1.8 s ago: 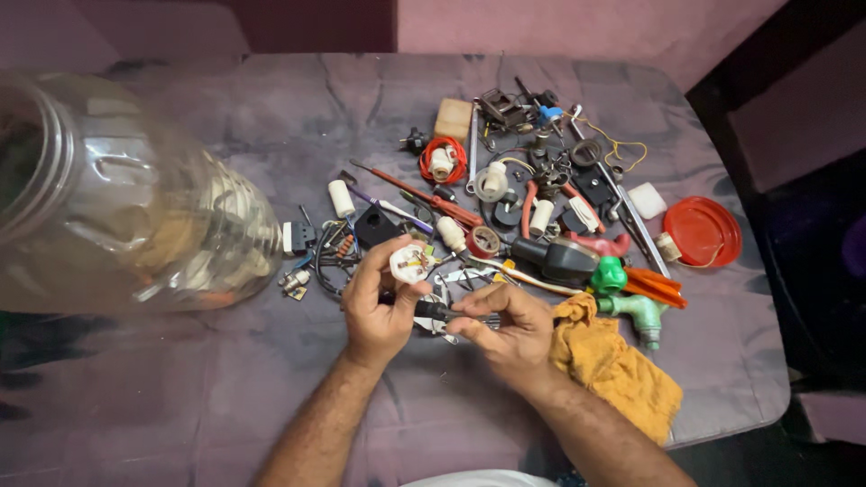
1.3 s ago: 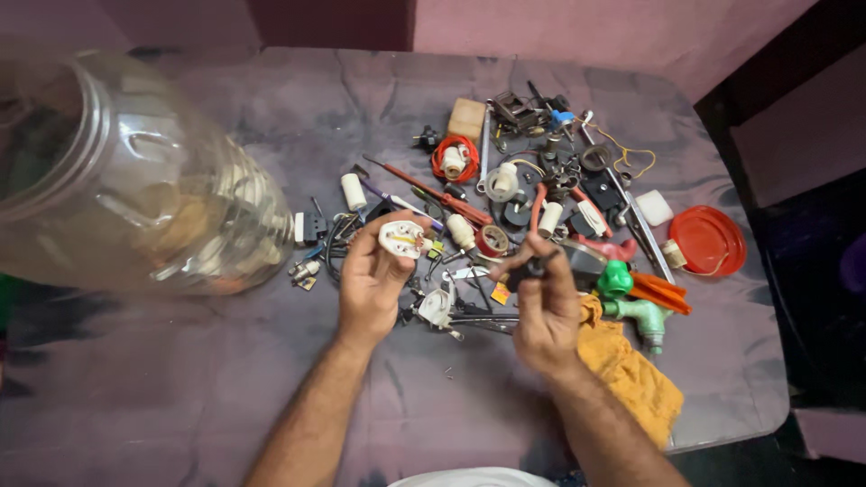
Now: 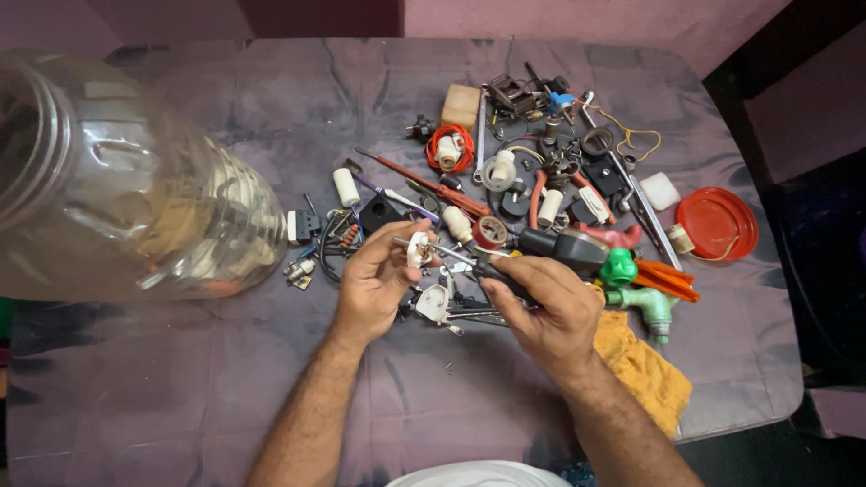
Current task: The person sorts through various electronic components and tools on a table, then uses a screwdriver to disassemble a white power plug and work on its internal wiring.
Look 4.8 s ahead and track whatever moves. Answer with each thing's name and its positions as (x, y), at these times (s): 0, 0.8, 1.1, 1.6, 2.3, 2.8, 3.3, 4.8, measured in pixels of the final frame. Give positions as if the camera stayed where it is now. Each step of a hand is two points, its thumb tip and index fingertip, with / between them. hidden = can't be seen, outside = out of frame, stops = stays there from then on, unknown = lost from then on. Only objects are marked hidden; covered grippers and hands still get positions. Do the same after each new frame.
left hand: (417, 272)/(424, 225) (405, 264)/(421, 221) (402, 259)/(427, 223) (408, 260)/(432, 227) (415, 262)/(427, 241) (413, 255)/(431, 238) (414, 259)/(434, 231) (427, 263)/(434, 240)
right hand: (486, 282)/(501, 258) (490, 277)/(502, 259) (479, 285)/(489, 269) (478, 285)/(486, 270) (480, 285)/(486, 266) (492, 271)/(503, 253) stops

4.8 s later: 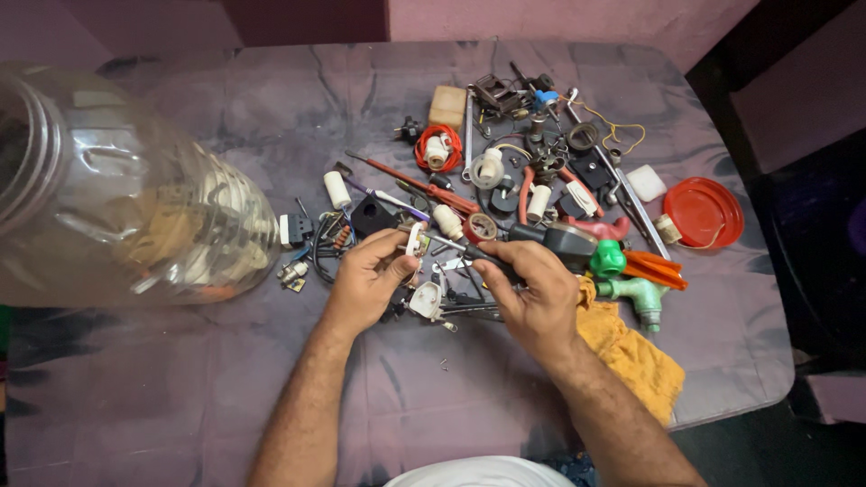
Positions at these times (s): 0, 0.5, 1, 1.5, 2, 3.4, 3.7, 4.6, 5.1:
white plug base with pins and wires: (415, 239) (387, 228) (402, 231) (407, 232) (375, 216) (361, 212) (370, 216) (393, 226) (403, 232)
black-handled screwdriver: (478, 254) (497, 245) (450, 281) (440, 299) (418, 281) (422, 278) (427, 282) (464, 267) (466, 267)
left hand: (417, 260)/(424, 237) (364, 243)/(407, 219) (384, 240)/(419, 219) (397, 239)/(419, 223) (370, 228)/(383, 212) (361, 225)/(366, 208) (370, 230)/(374, 213) (380, 244)/(405, 213) (400, 251)/(412, 227)
right hand: (479, 263)/(490, 244) (510, 251)/(494, 234) (456, 293)/(471, 265) (440, 307)/(450, 291) (500, 275)/(498, 268) (468, 280)/(470, 264) (455, 284)/(459, 273) (459, 278)/(477, 258) (462, 277)/(477, 259)

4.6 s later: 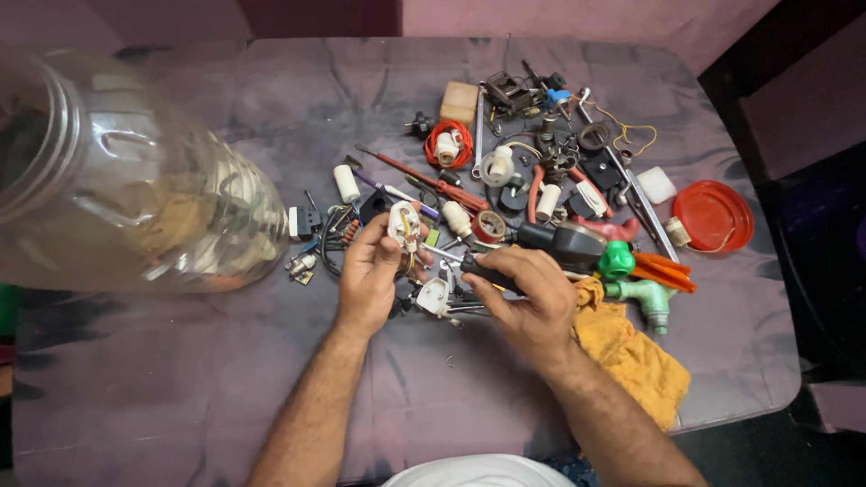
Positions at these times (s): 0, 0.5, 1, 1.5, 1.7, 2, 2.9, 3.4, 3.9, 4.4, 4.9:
white plug base with pins and wires: (403, 223) (413, 229) (418, 234) (421, 234) (422, 237) (424, 238) (423, 235) stops
left hand: (390, 241)/(415, 211) (409, 249)/(421, 226) (420, 253)/(426, 235) (423, 255)/(428, 232) (424, 257)/(427, 226) (425, 259)/(429, 225) (423, 257)/(429, 228) (418, 249)/(425, 229) (407, 246)/(423, 225) (412, 251)/(426, 223) (413, 252)/(425, 221)
right hand: (469, 277)/(487, 257) (471, 276)/(487, 258) (473, 275)/(486, 258) (468, 280)/(483, 258) (467, 278)/(477, 263) (466, 280)/(476, 258) (464, 285)/(471, 267) stops

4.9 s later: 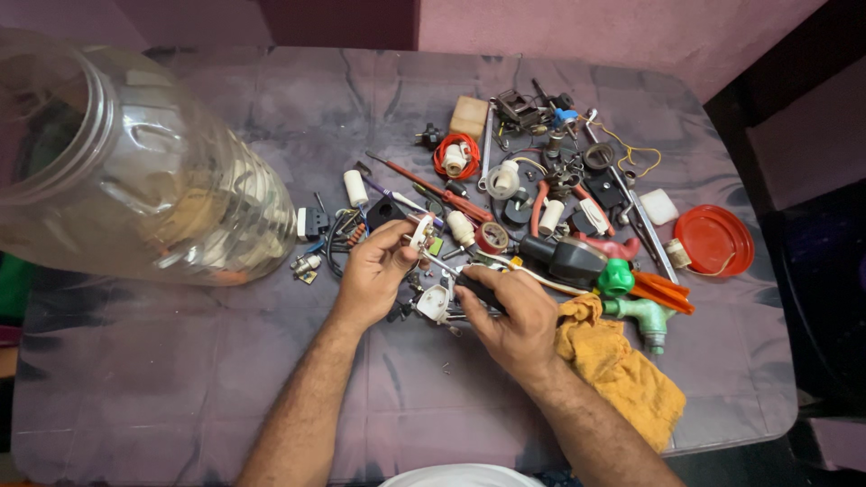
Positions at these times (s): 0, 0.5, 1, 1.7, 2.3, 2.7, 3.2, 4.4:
white plug base with pins and wires: (422, 233) (423, 236) (428, 243) (427, 245) (382, 216) (367, 211) (375, 215) (439, 252)
black-handled screwdriver: (465, 281) (466, 281) (465, 286) (458, 287) (493, 274) (456, 295) (457, 292) (503, 275)
white plug cover: (434, 303) (434, 303) (434, 303) (434, 303) (434, 303) (434, 303) (431, 306) (465, 263)
left hand: (413, 252)/(427, 224) (418, 255)/(428, 222) (425, 262)/(434, 227) (424, 260)/(428, 232) (375, 233)/(392, 208) (348, 221)/(379, 197) (355, 225)/(387, 204) (439, 274)/(443, 232)
right hand: (458, 291)/(471, 269) (459, 289)/(468, 268) (454, 294)/(467, 275) (453, 293)/(456, 283) (463, 283)/(475, 274) (435, 322)/(438, 282) (435, 315)/(439, 284) (470, 278)/(481, 254)

